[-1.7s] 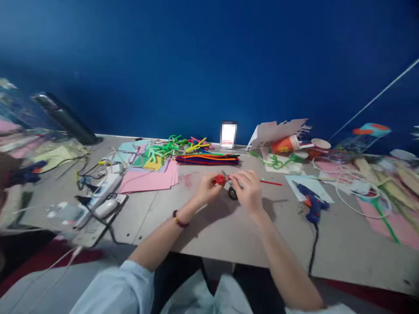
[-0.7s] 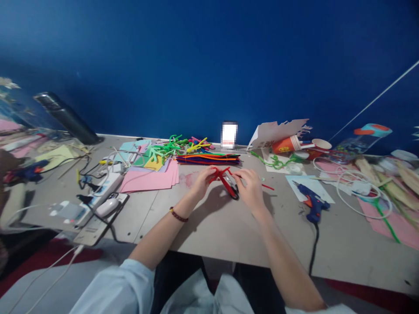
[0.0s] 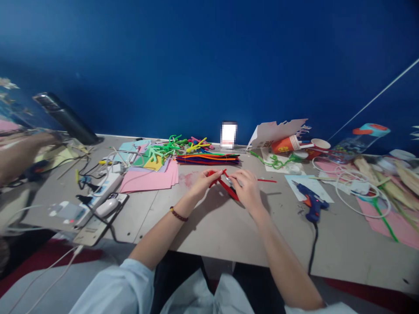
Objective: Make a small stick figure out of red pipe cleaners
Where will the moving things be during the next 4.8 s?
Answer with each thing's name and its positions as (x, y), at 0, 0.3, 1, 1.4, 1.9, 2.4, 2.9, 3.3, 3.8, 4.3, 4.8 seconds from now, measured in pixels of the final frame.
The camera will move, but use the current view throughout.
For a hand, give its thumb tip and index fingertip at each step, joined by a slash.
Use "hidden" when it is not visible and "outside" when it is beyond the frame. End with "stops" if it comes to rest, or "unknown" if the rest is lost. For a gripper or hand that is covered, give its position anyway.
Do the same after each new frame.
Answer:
left hand: (223, 172)/(223, 175) (226, 178)/(225, 181) (226, 176)/(224, 178) (222, 174)/(220, 178) (222, 174)/(222, 176) (226, 180)/(225, 183) (228, 184)/(225, 186) (228, 180)/(225, 184) (221, 176)/(220, 180) (224, 173)/(221, 174) (226, 177)/(223, 181)

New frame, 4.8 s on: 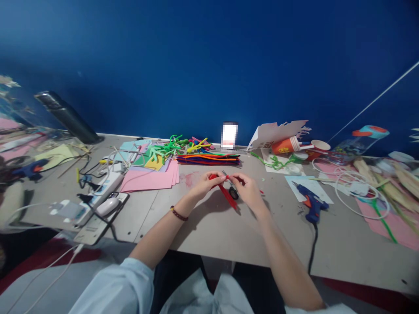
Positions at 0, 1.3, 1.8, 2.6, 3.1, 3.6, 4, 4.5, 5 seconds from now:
red pipe cleaner stick figure: (223, 188) (224, 187) (223, 186) (233, 194) (233, 193) (231, 202) (227, 188) (217, 171) (216, 172)
long red pipe cleaner: (247, 184) (250, 181) (247, 182) (240, 182) (241, 182) (240, 183) (237, 165) (223, 148) (226, 151)
left hand: (226, 177)/(224, 182) (224, 175)/(222, 180) (229, 178)/(227, 181) (228, 181)/(230, 186) (231, 180)/(229, 183) (230, 187)/(230, 193) (223, 173)/(226, 175) (217, 174)/(222, 171) (216, 174)/(222, 172)
right hand: (231, 178)/(229, 180) (233, 177)/(229, 179) (233, 176)/(228, 175) (231, 178)/(231, 182) (232, 177)/(231, 180) (231, 179)/(231, 184) (240, 175)/(240, 170) (233, 189)/(235, 189) (240, 192)/(243, 194)

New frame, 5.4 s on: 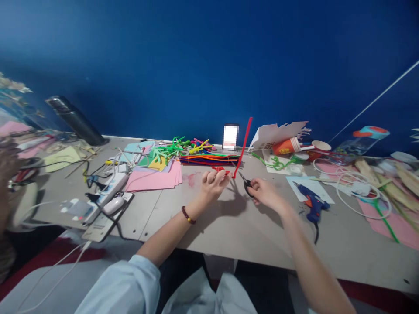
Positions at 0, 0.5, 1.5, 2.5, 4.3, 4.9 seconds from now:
red pipe cleaner stick figure: (224, 174) (216, 169) (223, 176) (222, 185) (231, 200) (231, 201)
long red pipe cleaner: (244, 147) (231, 156) (246, 157) (248, 170) (262, 172) (261, 172)
black-handled scissors: (247, 183) (253, 189) (249, 198) (247, 196) hidden (239, 191)
left hand: (227, 179)/(230, 175) (216, 176)/(222, 172) (218, 181)/(224, 176) (221, 181)/(223, 179) (236, 189)/(235, 194) (236, 189)/(235, 194)
right hand: (243, 189)/(250, 188) (252, 195)/(255, 196) (244, 203)/(250, 202) (246, 202)/(252, 203) unknown

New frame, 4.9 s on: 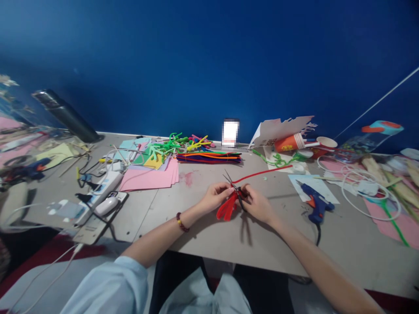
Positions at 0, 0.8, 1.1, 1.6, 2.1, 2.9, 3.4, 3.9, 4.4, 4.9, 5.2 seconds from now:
red pipe cleaner stick figure: (229, 202) (225, 198) (225, 198) (222, 196) (222, 194) (219, 187) (219, 186) (219, 185) (219, 187) (219, 188) (223, 189)
long red pipe cleaner: (262, 172) (243, 170) (244, 170) (234, 168) (232, 167) (228, 165) stops
black-handled scissors: (238, 191) (237, 192) (237, 192) (243, 186) (247, 186) (246, 185) (249, 187) stops
left hand: (235, 189)/(234, 194) (233, 189)/(233, 193) (233, 189)/(233, 193) (233, 187)/(232, 192) (231, 183)/(229, 185) (223, 177)/(219, 178) stops
right hand: (237, 200)/(242, 197) (238, 199)/(242, 199) (239, 199)/(244, 200) (243, 191)/(243, 195) (247, 191)/(254, 193) (251, 179)/(255, 182) (307, 230)/(310, 214) (338, 232)/(331, 217) (327, 225)/(329, 212) (331, 223)/(330, 215) (307, 214)/(310, 206)

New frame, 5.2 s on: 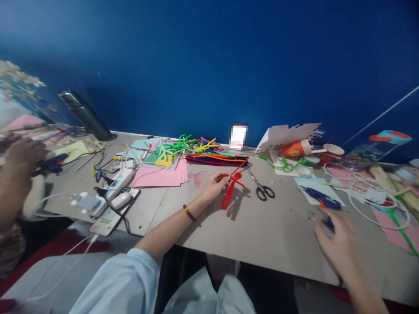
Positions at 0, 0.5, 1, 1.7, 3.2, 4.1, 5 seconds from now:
red pipe cleaner stick figure: (230, 189) (235, 186) (237, 182) (232, 184) (227, 188) (228, 183) (230, 181)
left hand: (231, 177)/(229, 177) (232, 178)/(231, 178) (230, 178)/(230, 174) (232, 178)/(230, 179) (235, 184)/(233, 187) (232, 179)/(231, 181) (231, 178)/(228, 177)
right hand: (313, 217)/(316, 210) (231, 180)/(232, 182) (237, 174)/(235, 177) (232, 181)/(233, 183) (239, 185)/(232, 180) (240, 182)/(239, 170) (327, 250)/(332, 228)

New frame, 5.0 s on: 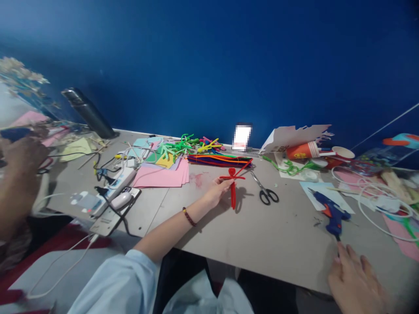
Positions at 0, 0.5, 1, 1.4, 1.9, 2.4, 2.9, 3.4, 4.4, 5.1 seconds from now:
red pipe cleaner stick figure: (232, 184) (231, 185) (230, 183) (223, 178) (221, 178) (223, 172) (220, 172) (221, 172) (229, 177) (228, 177)
long red pipe cleaner: (243, 168) (243, 168) (243, 168) (238, 174) (238, 175) (238, 174) (235, 178) (234, 178) (248, 180) (251, 184)
left hand: (234, 181)/(231, 179) (234, 179)/(230, 179) (233, 178)/(229, 178) (225, 171)/(222, 174) (221, 170)/(219, 173) (224, 165)/(220, 167) (223, 166)/(220, 168) (224, 170)/(221, 168) (232, 176)/(229, 173) (230, 172)/(229, 176)

